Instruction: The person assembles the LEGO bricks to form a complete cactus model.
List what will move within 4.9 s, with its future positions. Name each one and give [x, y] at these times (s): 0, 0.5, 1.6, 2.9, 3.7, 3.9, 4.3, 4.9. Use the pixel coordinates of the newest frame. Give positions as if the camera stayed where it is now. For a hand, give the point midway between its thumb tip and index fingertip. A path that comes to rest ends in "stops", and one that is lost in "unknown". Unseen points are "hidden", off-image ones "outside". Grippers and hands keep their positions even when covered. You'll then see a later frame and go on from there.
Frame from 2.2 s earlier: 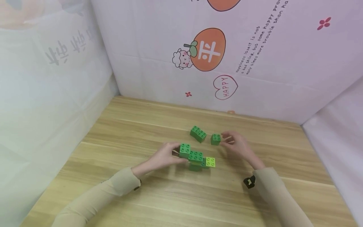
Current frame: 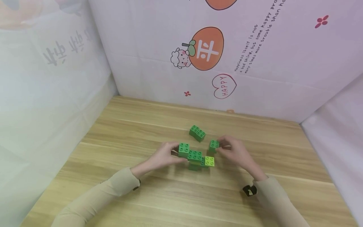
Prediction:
green 2x2 LEGO brick: [214, 146] [215, 148] [216, 153] [215, 158] stops
right hand: [220, 146] [221, 148] [223, 154] [223, 159] stops

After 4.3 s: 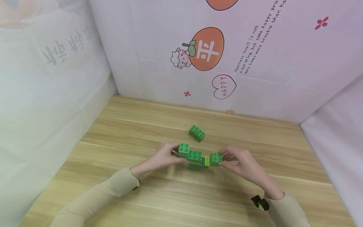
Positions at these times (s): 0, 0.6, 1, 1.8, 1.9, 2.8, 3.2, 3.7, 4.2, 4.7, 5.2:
right hand: [223, 160] [223, 160] [222, 159] [219, 158] [219, 158] [220, 157] [221, 149] [217, 139] [212, 136] [206, 135] [205, 136]

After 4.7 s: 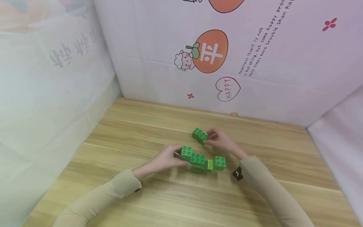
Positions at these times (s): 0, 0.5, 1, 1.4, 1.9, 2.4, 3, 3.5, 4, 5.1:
green 2x2 LEGO brick: [203, 138] [203, 138] [204, 139] [206, 138] [207, 140] [206, 145] [205, 149] [203, 153] [202, 155] [201, 156]
right hand: [209, 138] [208, 139] [209, 139] [212, 138] [213, 140] [212, 147] [211, 151] [208, 155] [208, 155] [205, 158]

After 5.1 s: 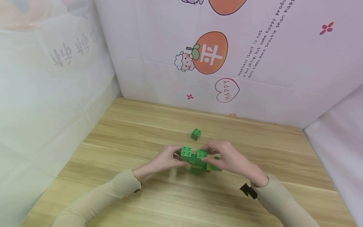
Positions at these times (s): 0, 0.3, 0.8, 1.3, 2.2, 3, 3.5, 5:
right hand: [205, 158] [205, 157] [205, 157] [205, 152] [209, 133] [204, 134] [201, 136] [207, 136]

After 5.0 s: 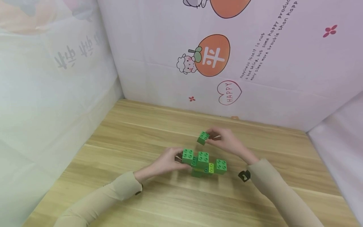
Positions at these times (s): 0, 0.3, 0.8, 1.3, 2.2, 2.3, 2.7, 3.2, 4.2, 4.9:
green 2x2 LEGO brick: [202, 138] [205, 139] [208, 140] [210, 142] [208, 150] [208, 150] [207, 152] stops
right hand: [209, 139] [211, 140] [214, 141] [217, 143] [215, 150] [215, 150] [214, 152] [213, 153] stops

